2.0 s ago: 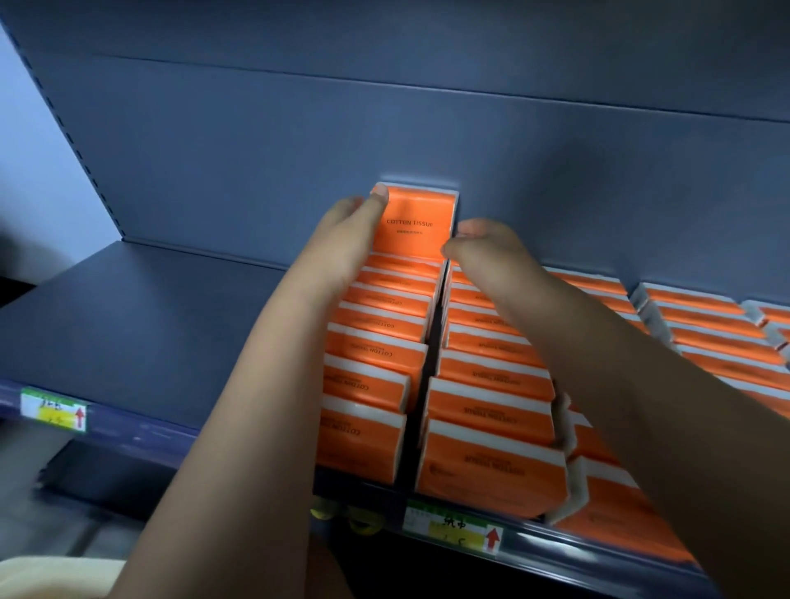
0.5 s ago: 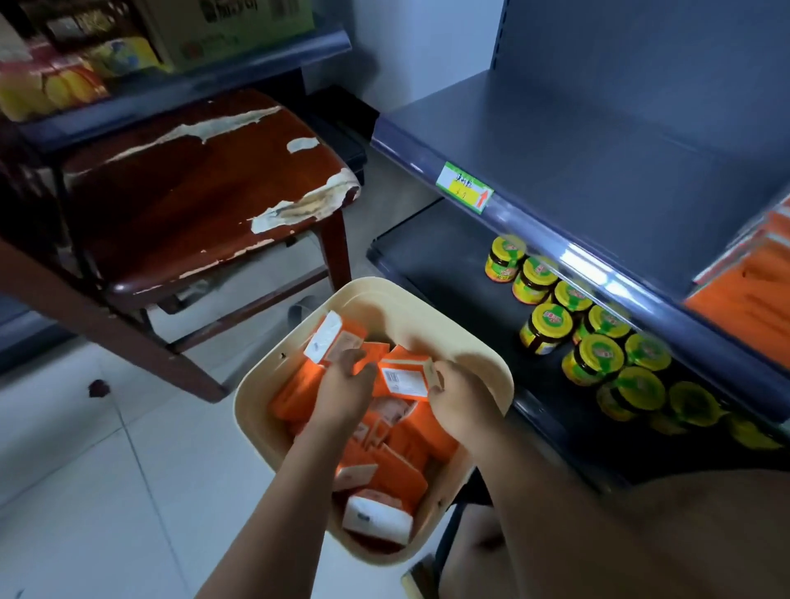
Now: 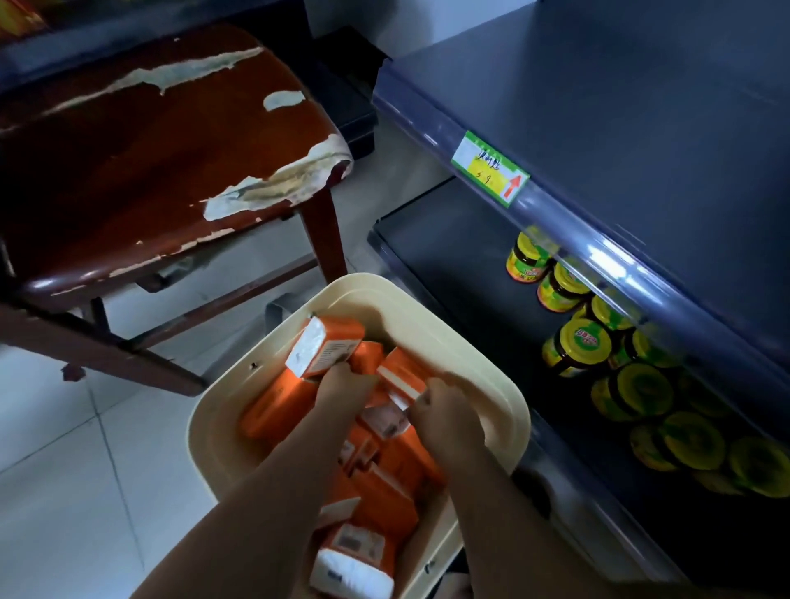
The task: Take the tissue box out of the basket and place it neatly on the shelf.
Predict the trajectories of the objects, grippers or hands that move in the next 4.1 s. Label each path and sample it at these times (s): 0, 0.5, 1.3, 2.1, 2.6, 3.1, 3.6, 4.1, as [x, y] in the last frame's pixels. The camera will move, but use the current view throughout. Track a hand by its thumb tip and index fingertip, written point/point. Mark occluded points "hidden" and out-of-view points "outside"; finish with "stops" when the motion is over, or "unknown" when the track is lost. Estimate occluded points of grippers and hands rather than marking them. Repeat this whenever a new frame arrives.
orange tissue pack: [364, 358] [313, 360] [445, 389] hidden hidden hidden hidden hidden
orange tissue pack: [405, 377] [407, 385] [733, 512] hidden hidden hidden hidden hidden
left hand: [372, 383]/[363, 376] [373, 383]/[366, 385] [434, 404]/[423, 344] unknown
right hand: [418, 401]/[420, 399] [433, 374]/[429, 376] [691, 427]/[695, 367] unknown

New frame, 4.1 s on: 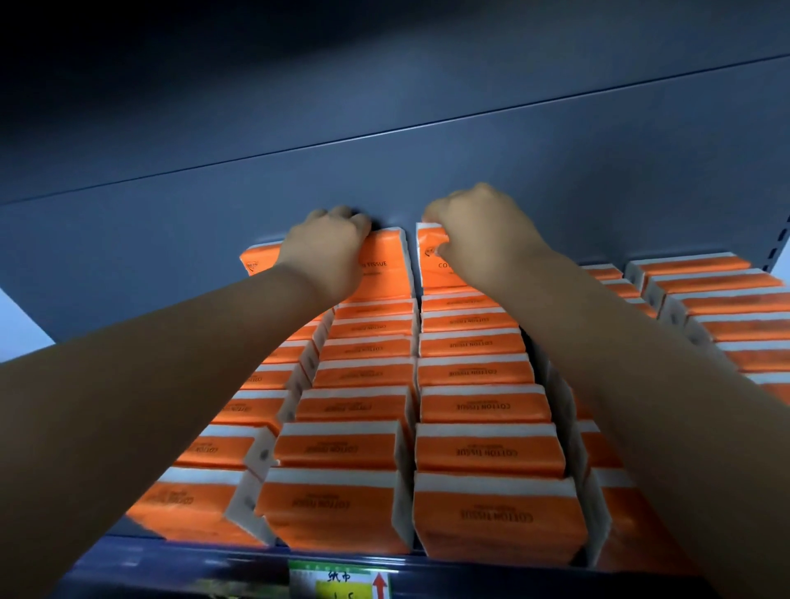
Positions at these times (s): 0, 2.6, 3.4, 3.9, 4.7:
orange tissue pack: [439, 257] hidden hidden [458, 255] [458, 255]
orange tissue pack: hidden outside outside outside [284, 463]
orange tissue pack: hidden outside outside outside [475, 363]
left hand: [346, 257]/[362, 230] outside outside outside [263, 433]/[343, 374]
right hand: [453, 236]/[442, 223] outside outside outside [495, 412]/[504, 317]

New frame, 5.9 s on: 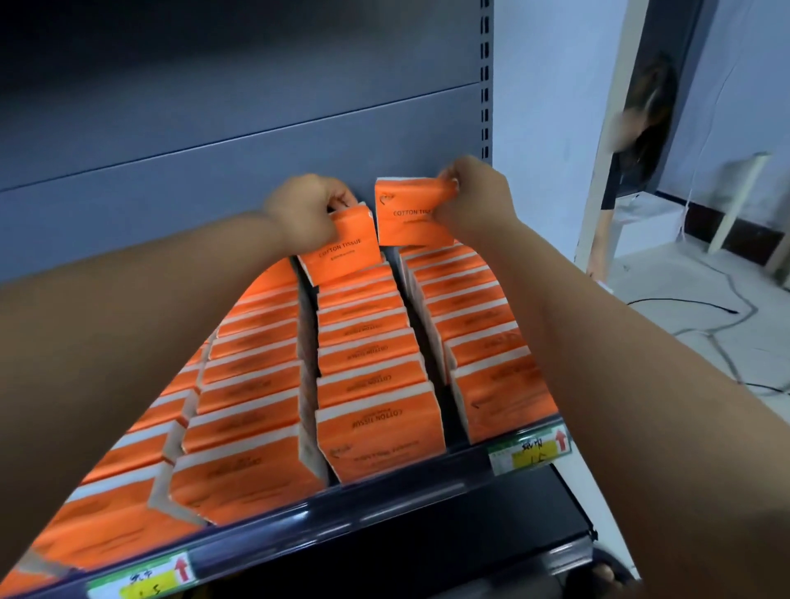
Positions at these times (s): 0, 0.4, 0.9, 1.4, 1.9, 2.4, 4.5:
orange tissue pack: [342, 246] [353, 239] [353, 239] [358, 239] [347, 238] stops
left hand: [323, 230]/[351, 211] [328, 223]/[359, 203] [324, 224]/[339, 209] [338, 235]/[338, 214] [329, 234]/[302, 205] outside outside
right hand: [453, 204]/[443, 181] [457, 200]/[441, 178] [459, 205]/[442, 182] [464, 205]/[446, 185] [375, 219]/[393, 200] outside outside

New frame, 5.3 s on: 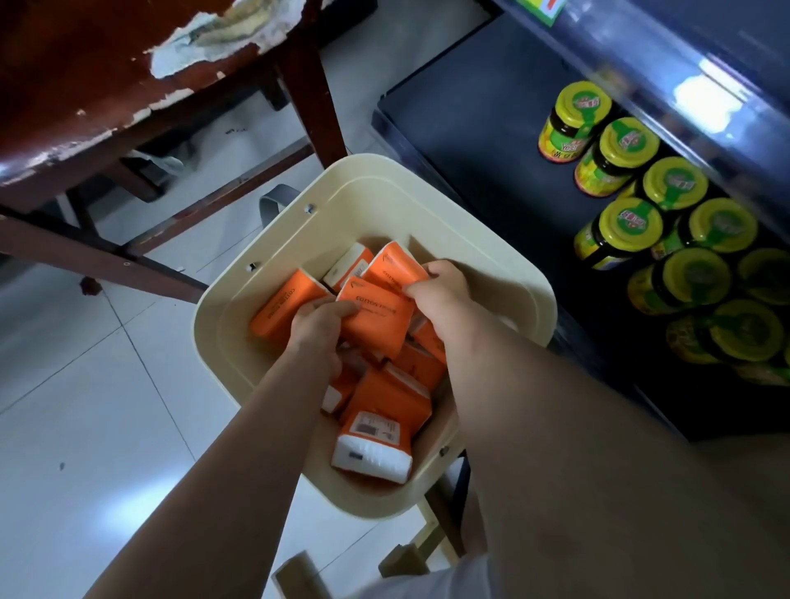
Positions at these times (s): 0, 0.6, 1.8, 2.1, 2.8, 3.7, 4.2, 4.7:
orange tissue pack: [374, 316] [416, 269] hidden hidden hidden hidden hidden hidden
orange tissue pack: [395, 268] [531, 200] hidden hidden hidden hidden hidden hidden
left hand: [363, 305]/[349, 300] [401, 268]/[391, 255] unknown
right hand: [410, 285]/[417, 275] [528, 209]/[546, 187] unknown

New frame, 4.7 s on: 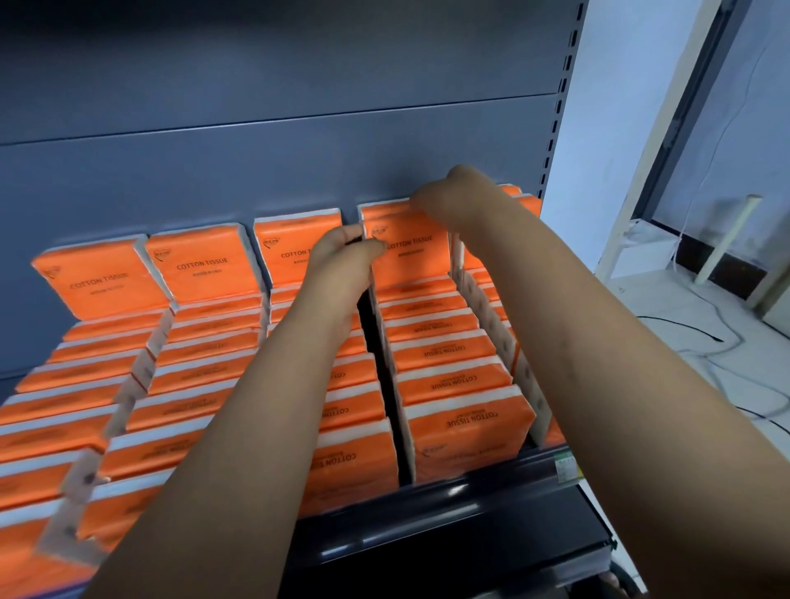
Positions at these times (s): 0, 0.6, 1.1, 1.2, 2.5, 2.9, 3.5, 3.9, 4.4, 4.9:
left hand: [383, 243]/[373, 227] [377, 236]/[373, 233] [382, 237]/[361, 230] [356, 237]/[345, 223] unknown
right hand: [428, 198]/[438, 206] [431, 198]/[440, 209] [412, 193]/[429, 206] [375, 192]/[399, 204] outside unknown

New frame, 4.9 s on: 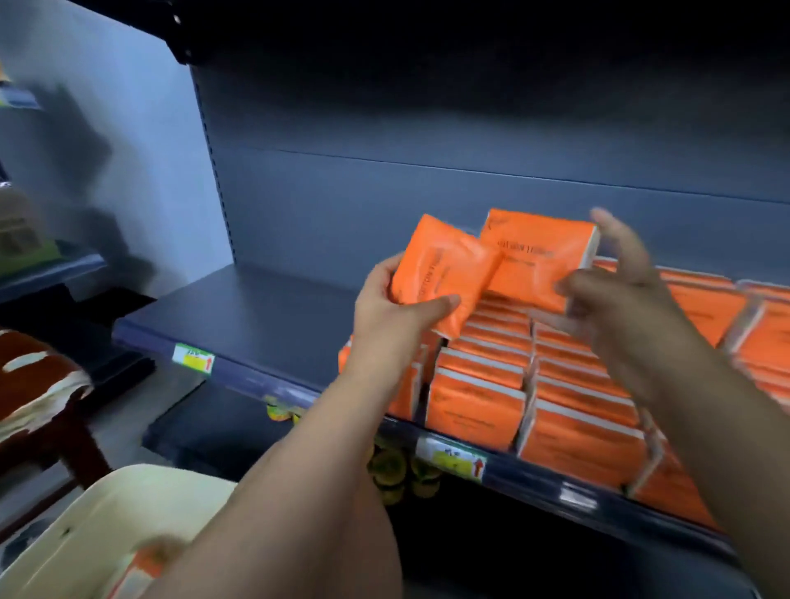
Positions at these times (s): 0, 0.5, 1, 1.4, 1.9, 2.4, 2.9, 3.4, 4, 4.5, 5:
orange tissue pack: [443, 274] [493, 247] [488, 261] [499, 269] [512, 273] stops
orange tissue pack: [537, 258] [584, 247] [582, 287] [583, 297] [580, 295] [576, 296] [578, 296] [600, 292] stops
left hand: [457, 306]/[419, 265] [493, 270]/[474, 245] [480, 278]/[475, 246] [486, 288]/[482, 254] [492, 290]/[500, 256] [484, 295]/[499, 262] [483, 295]/[496, 261] [476, 295]/[490, 257] [484, 276]/[482, 258] [492, 281]/[486, 268] [495, 284]/[481, 272]
right hand: [559, 290]/[576, 218] [597, 261]/[612, 224] [625, 288]/[603, 261] [629, 303]/[617, 274] [620, 299]/[616, 267] [619, 294]/[611, 272] [627, 295]/[614, 275] [539, 286]/[535, 262] [522, 283]/[521, 274] [512, 288]/[517, 289] [510, 292]/[510, 294]

